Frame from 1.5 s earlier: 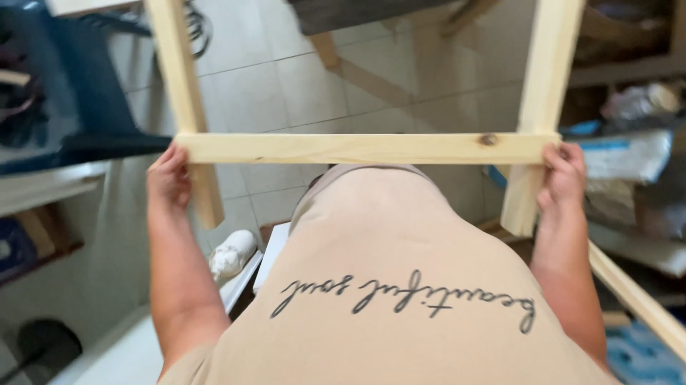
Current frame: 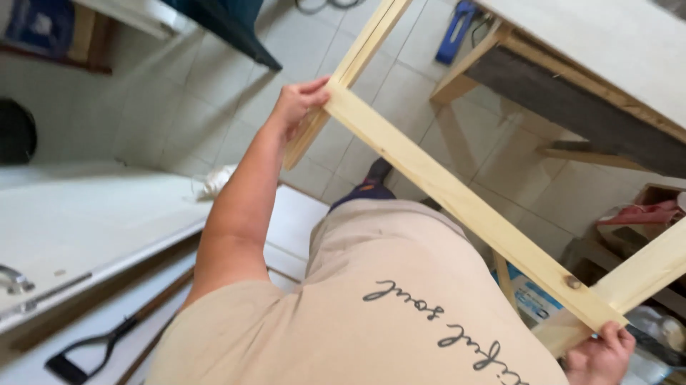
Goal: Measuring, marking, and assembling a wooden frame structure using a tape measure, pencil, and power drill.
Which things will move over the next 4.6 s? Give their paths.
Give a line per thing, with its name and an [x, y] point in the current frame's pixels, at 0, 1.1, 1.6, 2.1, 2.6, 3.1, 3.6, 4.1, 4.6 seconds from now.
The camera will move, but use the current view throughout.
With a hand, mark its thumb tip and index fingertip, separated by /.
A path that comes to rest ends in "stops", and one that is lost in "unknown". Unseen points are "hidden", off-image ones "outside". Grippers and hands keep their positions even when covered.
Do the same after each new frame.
pine crosspiece with a dark knot: [466, 203] [455, 198] [344, 72] stops
left hand: [329, 89]/[330, 74] [313, 99]/[310, 101] [292, 99]/[307, 99] [256, 135]/[260, 141] [218, 101]/[226, 102] [209, 15]/[219, 16] outside outside outside
right hand: [608, 318]/[614, 322] [640, 287]/[646, 290] [498, 215]/[518, 211] [304, 169]/[307, 165] [271, 133]/[273, 130] [205, 51]/[208, 49] [279, 7]/[284, 2] outside outside

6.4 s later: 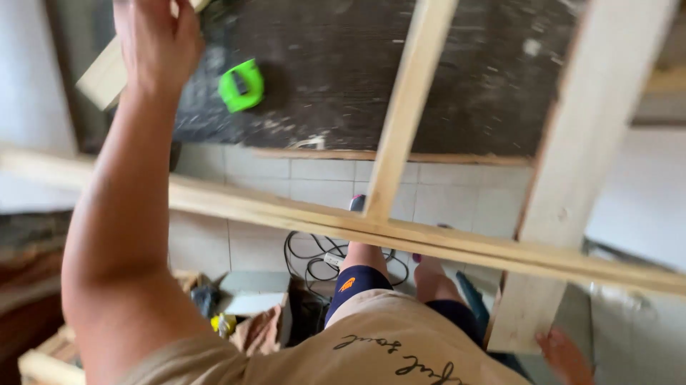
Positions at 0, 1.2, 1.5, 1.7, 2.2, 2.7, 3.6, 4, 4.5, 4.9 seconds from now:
green tape measure: [241, 86] outside outside [608, 371] [612, 322] [663, 320] [655, 313] [656, 311] [663, 315] [656, 314]
red pencil: hidden [598, 382] outside [617, 360] [640, 319] [669, 312] [674, 306] [672, 303] [660, 298] [657, 296]
right hand: [532, 330]/[541, 343] outside outside outside/[658, 384] outside outside outside outside outside outside/[653, 307]

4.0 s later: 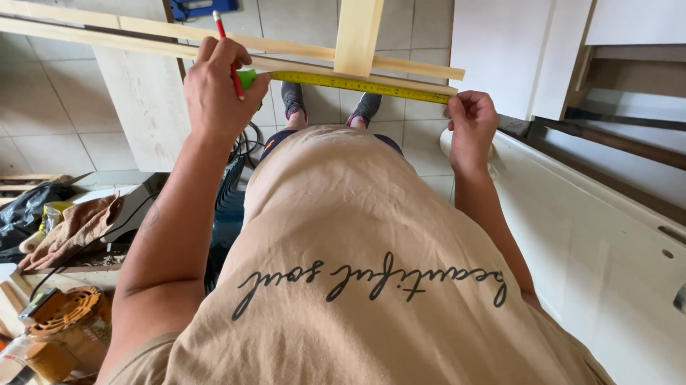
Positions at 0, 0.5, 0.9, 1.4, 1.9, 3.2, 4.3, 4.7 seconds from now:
green tape measure: [248, 81] [247, 82] [249, 85] [248, 87] [231, 88] [226, 86] [235, 93] [237, 93]
red pencil: [228, 56] [226, 55] [223, 52] [217, 52] [294, 70] [273, 40] [304, 70] [305, 68]
left hand: [265, 78]/[245, 66] [265, 77]/[239, 63] [263, 81]/[235, 59] [244, 65]/[233, 52] [304, 71]/[307, 74] [299, 56]/[310, 61] [310, 74]/[320, 74] [312, 73]/[322, 74]
right hand: [454, 100]/[457, 99] [428, 103]/[427, 113] [291, 81]/[276, 87] [282, 76]/[270, 82] [290, 96]/[297, 101] [281, 85]/[290, 86] [291, 92]/[298, 94] [294, 94]/[298, 94]

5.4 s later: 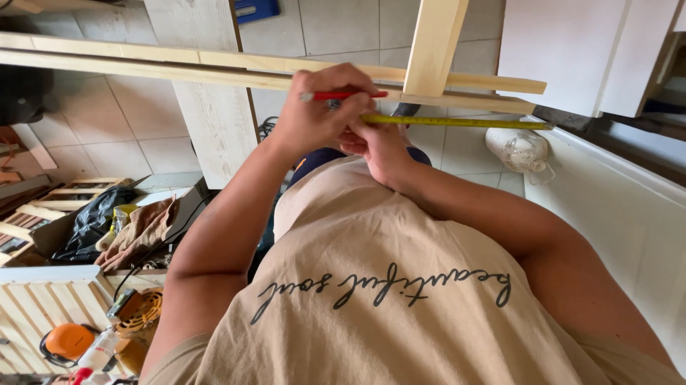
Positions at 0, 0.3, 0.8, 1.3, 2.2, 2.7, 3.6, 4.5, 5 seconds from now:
green tape measure: [334, 109] [372, 149] [525, 153] [469, 188] hidden hidden hidden hidden hidden
red pencil: [343, 95] [369, 131] [534, 125] [448, 162] outside hidden hidden hidden hidden
left hand: [361, 94]/[373, 95] [399, 167]/[404, 128] [557, 128]/[555, 126] [473, 143]/[476, 144] outside unknown
right hand: [349, 121]/[350, 125] [401, 138]/[402, 143] [588, 116]/[583, 100] [645, 60]/[627, 33] unknown

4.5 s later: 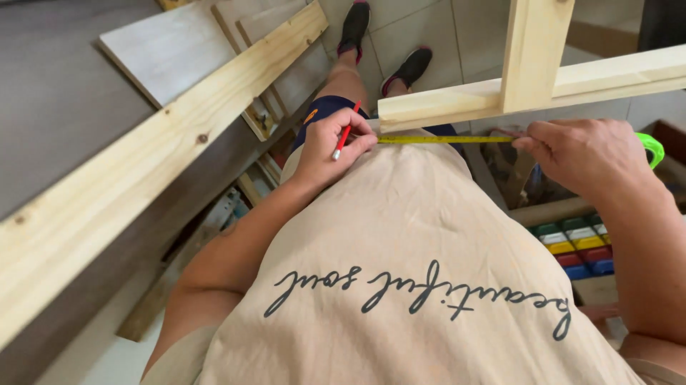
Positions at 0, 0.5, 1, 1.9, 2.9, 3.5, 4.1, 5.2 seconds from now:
pine crosspiece with a dark knot: [538, 45] [538, 45] [538, 45] [556, 33] [580, 35] stops
green tape measure: [647, 151] [682, 144] [671, 146] outside outside outside outside outside
red pencil: [346, 132] [361, 127] [360, 122] [513, 80] [506, 129] [511, 121] [511, 122] [506, 136]
left hand: [375, 138]/[370, 136] [392, 131]/[379, 132] [392, 126]/[379, 131] [541, 119]/[532, 96] [521, 127]/[527, 119] [521, 118]/[531, 118] [520, 119]/[529, 118] [521, 131]/[526, 131]
right hand: [523, 139]/[546, 145] [543, 119]/[568, 133] [579, 106]/[605, 128] [580, 88]/[608, 100] [586, 93]/[601, 103] [586, 94]/[602, 106] [583, 94]/[602, 105] [584, 113]/[605, 119]

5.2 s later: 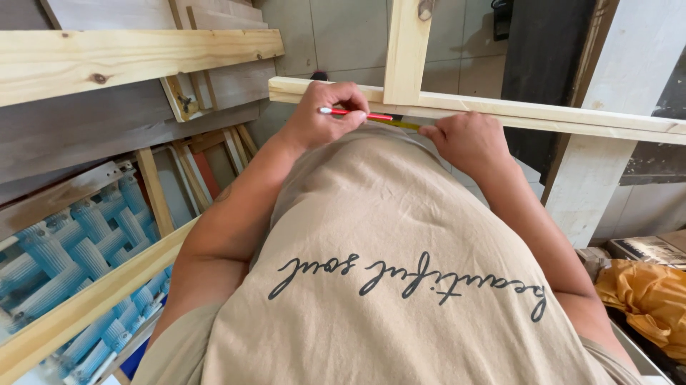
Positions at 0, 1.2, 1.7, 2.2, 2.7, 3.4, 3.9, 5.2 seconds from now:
pine crosspiece with a dark knot: [408, 47] [388, 40] outside stops
green tape measure: [493, 153] [481, 168] [499, 185] [354, 112] [290, 51] outside outside hidden
red pencil: [355, 114] [351, 48] outside [379, 78] [325, 27] outside outside hidden
left hand: [366, 113]/[369, 113] [368, 74]/[363, 53] outside [360, 148]/[388, 98] [295, 78]/[313, 47] outside outside unknown
right hand: [424, 127]/[442, 141] [440, 153]/[458, 160] [498, 150]/[495, 166] [485, 93]/[413, 111] [333, 83]/[346, 54] [280, 95]/[268, 85] [297, 92]/[321, 89] outside

